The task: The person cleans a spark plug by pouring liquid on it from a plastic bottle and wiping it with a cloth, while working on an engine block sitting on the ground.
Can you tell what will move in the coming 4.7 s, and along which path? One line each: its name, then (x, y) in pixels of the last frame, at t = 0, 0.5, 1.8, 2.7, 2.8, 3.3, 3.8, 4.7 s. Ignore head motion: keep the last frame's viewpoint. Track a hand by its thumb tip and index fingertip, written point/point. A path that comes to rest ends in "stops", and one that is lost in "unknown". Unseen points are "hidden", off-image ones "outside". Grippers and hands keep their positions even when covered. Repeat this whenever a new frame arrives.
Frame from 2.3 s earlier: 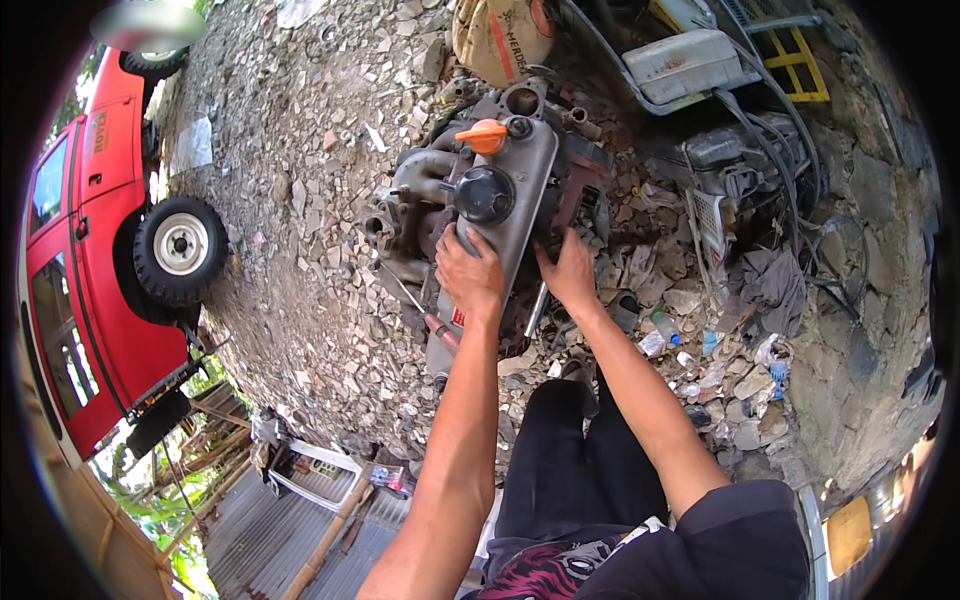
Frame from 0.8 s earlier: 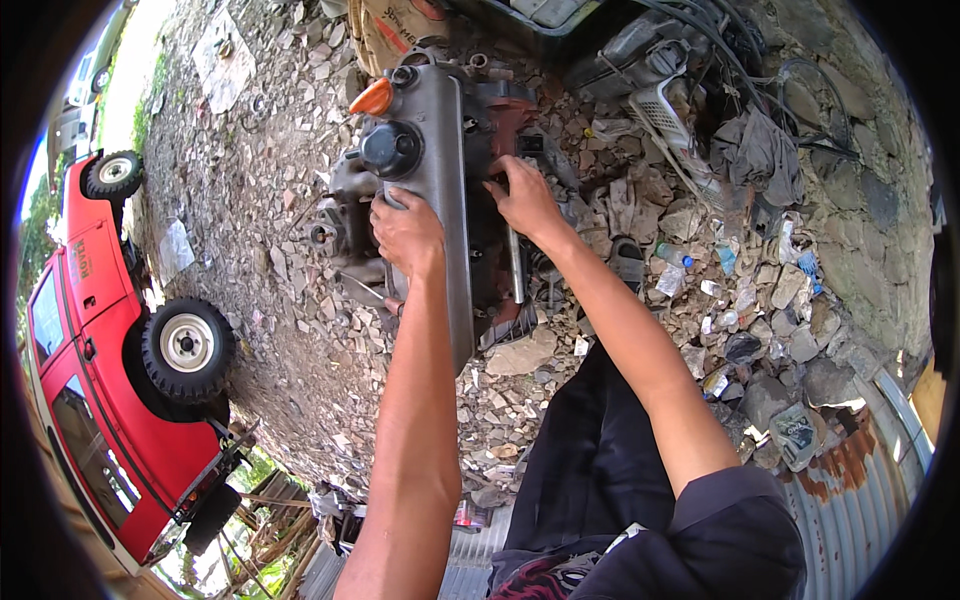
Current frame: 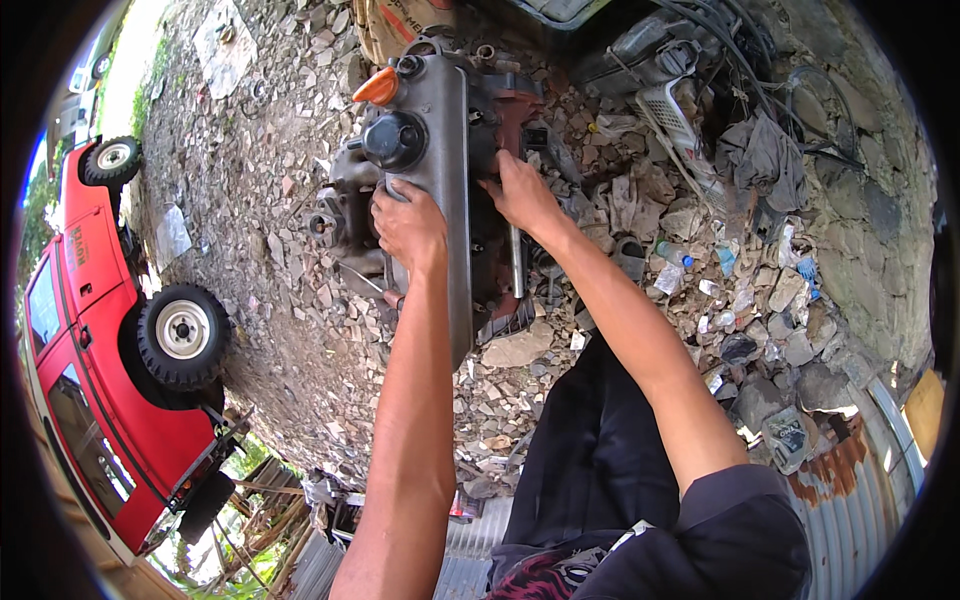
right hand: (485, 182)/(498, 167) (480, 188)/(500, 183) (480, 180)/(494, 166) (482, 181)/(501, 170) (480, 181)/(502, 174) (483, 180)/(495, 160) (476, 191)/(482, 185) (498, 181)/(510, 160)

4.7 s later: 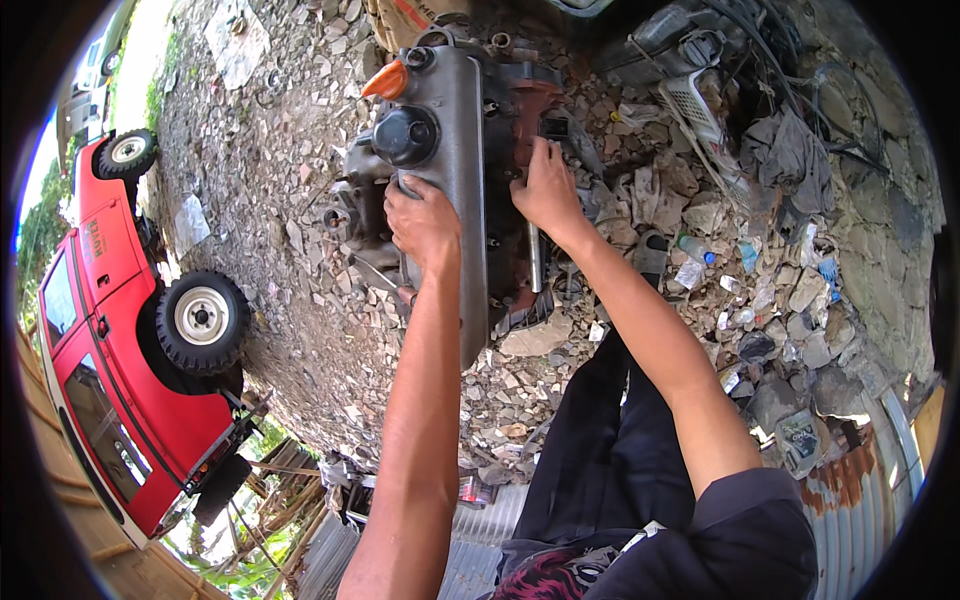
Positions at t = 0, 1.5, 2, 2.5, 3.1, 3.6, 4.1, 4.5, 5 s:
left hand: (407, 177)/(393, 186) (406, 177)/(394, 186) (407, 176)/(394, 185) (407, 177)/(393, 186) (409, 177)/(395, 185) (412, 178)/(396, 186) (420, 180)/(404, 186) (427, 181)/(407, 187) (429, 183)/(411, 188)
right hand: (516, 175)/(529, 153) (494, 180)/(516, 147) (501, 173)/(510, 170) (496, 173)/(515, 154) (504, 184)/(506, 162) (499, 175)/(523, 179) (516, 179)/(520, 163) (511, 167)/(521, 185) (516, 176)/(529, 185)

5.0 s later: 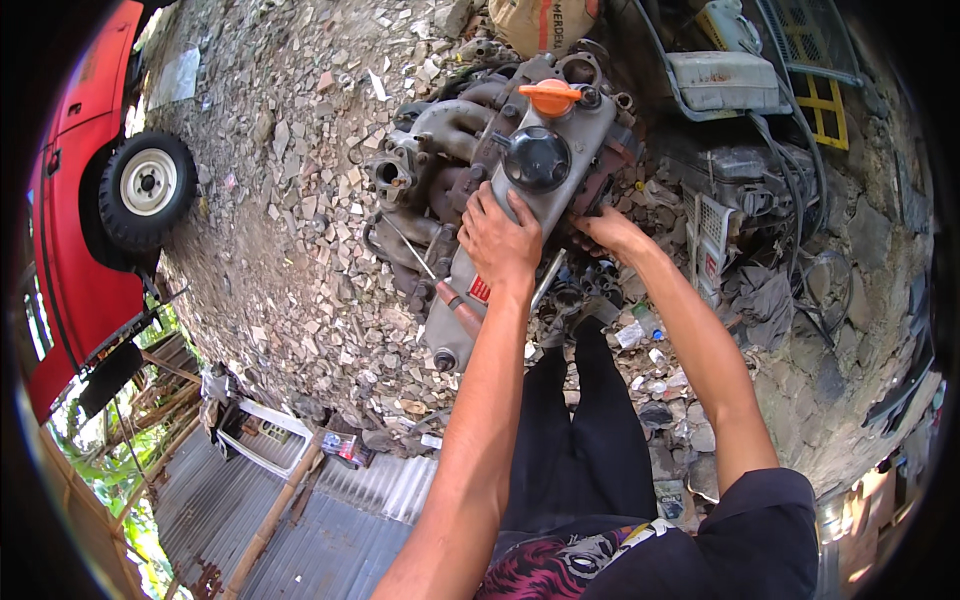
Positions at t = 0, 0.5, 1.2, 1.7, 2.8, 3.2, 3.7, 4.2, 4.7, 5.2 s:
short metal socket: hidden hidden hidden hidden hidden hidden hidden (589, 228) (583, 254) (602, 329)
left hand: (511, 194)/(484, 183) (513, 195)/(487, 184) (511, 200)/(485, 187) (508, 199)/(481, 187) (486, 189)/(464, 181) stops
right hand: (569, 218)/(574, 229) (570, 231)/(581, 210) (567, 233)/(572, 230) (564, 220)/(579, 213) (555, 226)/(571, 219) (553, 224)/(569, 215) (567, 217)/(577, 218) (611, 231)/(600, 232) (566, 226)/(573, 227) (585, 228)/(585, 238)

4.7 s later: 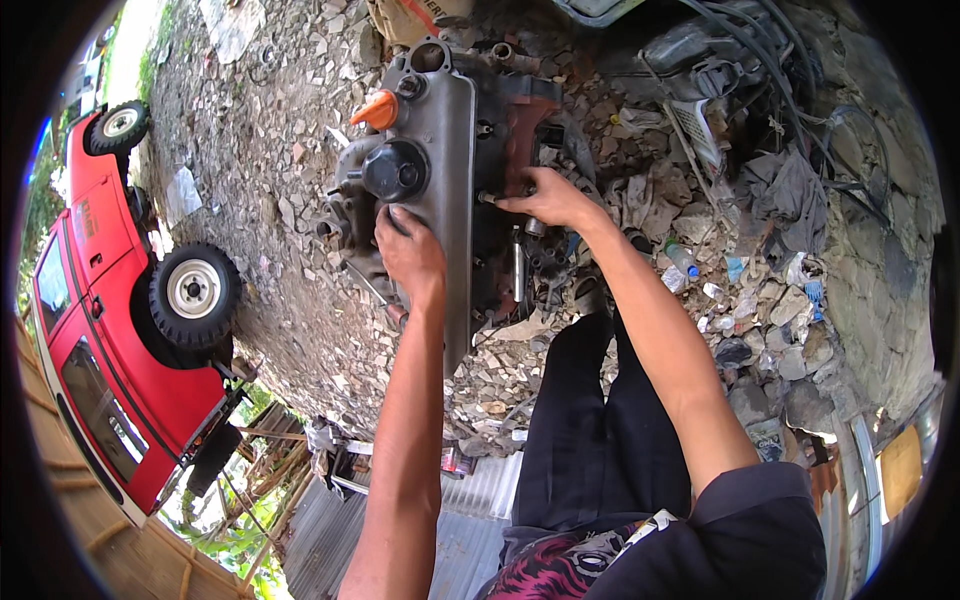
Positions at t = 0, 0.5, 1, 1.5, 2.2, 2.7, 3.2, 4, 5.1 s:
spark plug: (490, 198) (498, 198) (580, 347) (500, 587) outside outside outside outside (476, 450)
short metal socket: (535, 223) (566, 318) (598, 447) hidden hidden hidden hidden hidden (450, 321)
left hand: (397, 208)/(384, 206) (396, 203)/(384, 205) (416, 221)/(409, 210) (468, 570)/(486, 555) outside outside outside (380, 598)/(379, 589) (458, 428)/(472, 415)
right hand: (502, 204)/(517, 200) (511, 200)/(525, 208) (603, 347)/(592, 354) (536, 572)/(526, 551) outside outside outside outside/(421, 598) (466, 257)/(479, 233)

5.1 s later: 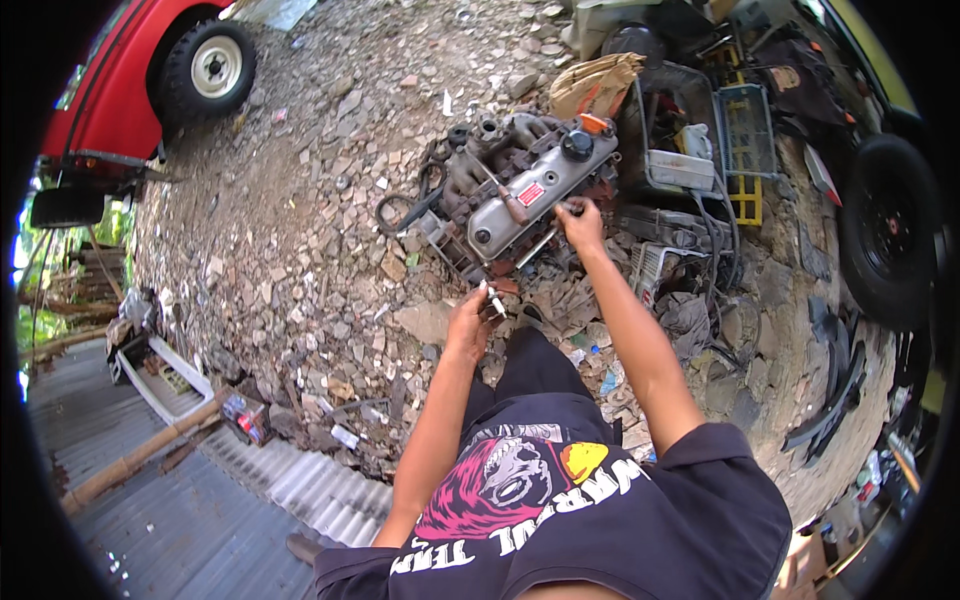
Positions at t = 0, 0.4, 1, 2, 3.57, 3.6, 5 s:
spark plug: (495, 301) (484, 315) (510, 309) (500, 299) (515, 356) (516, 351) (536, 332)
short metal socket: (570, 207) (557, 174) (550, 175) (557, 175) (557, 175) (557, 175) hidden
left hand: (481, 284)/(494, 284) (469, 305)/(481, 302) (495, 295)/(505, 292) (502, 282)/(510, 294) (519, 347)/(520, 352) (523, 344)/(522, 347) (536, 327)/(544, 319)
right hand: (559, 204)/(569, 202) (549, 178)/(556, 170) (549, 185)/(547, 157) (584, 294)/(580, 295) (560, 372)/(581, 374) (563, 368)/(586, 371) (564, 333)/(558, 321)

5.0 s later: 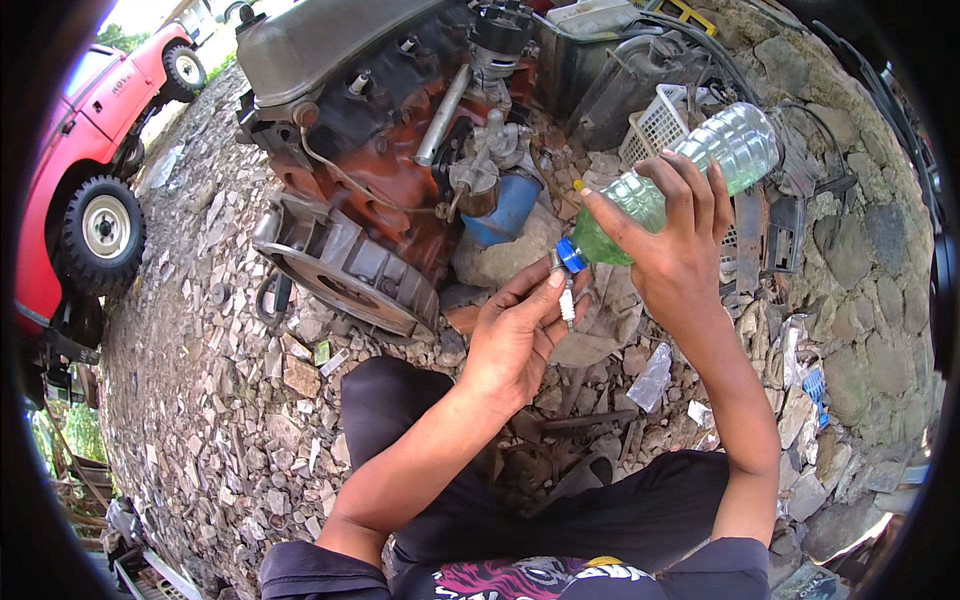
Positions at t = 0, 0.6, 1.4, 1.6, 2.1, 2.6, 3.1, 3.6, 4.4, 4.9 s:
spark plug: (566, 297) (562, 288) (558, 291) (552, 286) (548, 280) (552, 333) (542, 369) (548, 364) (541, 284) (539, 278)
plastic bottle with blue cap and green liquid: (675, 183) (651, 165) (657, 181) (656, 181) (638, 184) (647, 278) (679, 332) stops
wooden wire brush: (588, 421) (588, 421) (588, 421) (588, 421) (588, 421) (588, 421) (588, 421) (578, 423) (631, 284) (603, 290)
left hand: (557, 273)/(565, 258) (560, 279)/(558, 264) (547, 275)/(567, 267) (539, 273)/(561, 266) (536, 272)/(552, 263) (561, 326)/(569, 323) (548, 375)/(545, 366) (555, 353)/(554, 360) (540, 275)/(547, 277) (547, 272)/(553, 273)
right hand: (633, 228)/(597, 196) (629, 214)/(590, 185) (621, 224)/(597, 200) (621, 229)/(598, 207) (610, 232)/(586, 212) (642, 319)/(617, 260) (657, 338)/(683, 315) (606, 427)/(606, 406) (615, 336)/(627, 320) (606, 337)/(617, 315)

